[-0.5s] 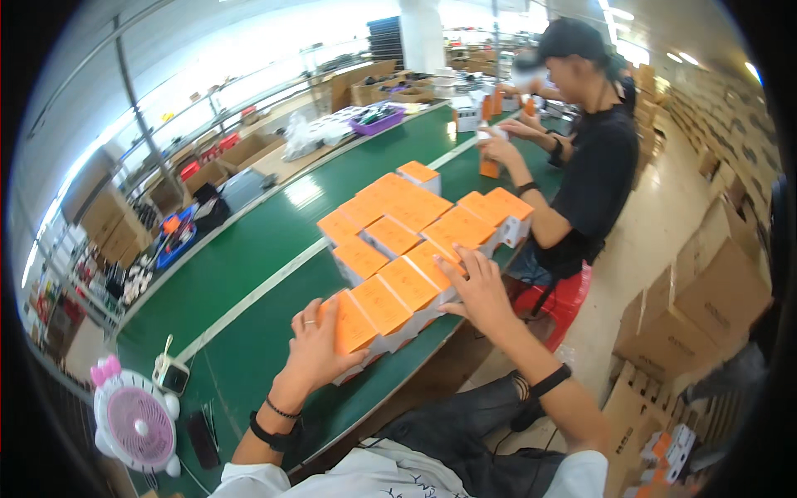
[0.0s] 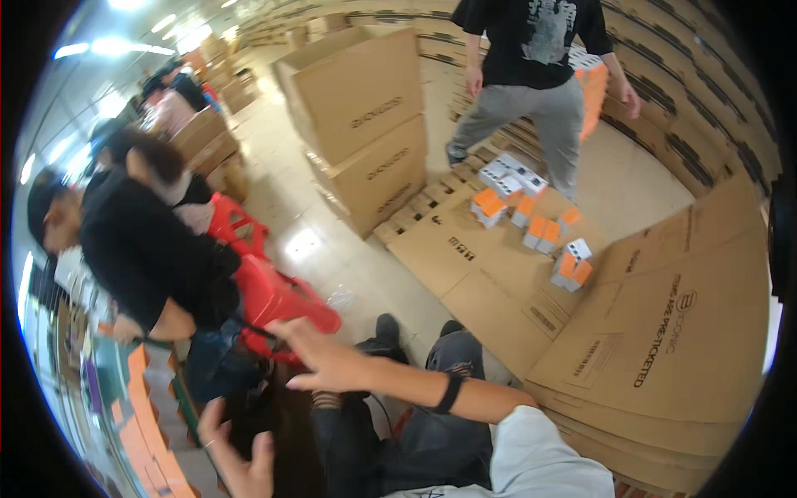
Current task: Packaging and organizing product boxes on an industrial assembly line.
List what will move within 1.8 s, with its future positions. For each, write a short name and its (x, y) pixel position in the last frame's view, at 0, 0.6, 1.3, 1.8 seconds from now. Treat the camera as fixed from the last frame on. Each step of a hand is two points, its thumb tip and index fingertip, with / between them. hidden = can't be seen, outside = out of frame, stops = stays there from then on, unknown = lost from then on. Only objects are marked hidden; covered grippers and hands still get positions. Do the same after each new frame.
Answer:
pair of orange and white product boxes: (488, 207) (488, 207) (463, 272) (380, 341)
pair of orange and white product boxes: (570, 273) (580, 282) (531, 312) (475, 272)
left hand: (268, 442)/(214, 405) (488, 236)/(487, 200) (462, 290)/(462, 255) (380, 361)/(346, 318)
right hand: (295, 384)/(272, 321) (574, 282)/(607, 275) (519, 321)/(549, 303) (497, 268)/(500, 249)

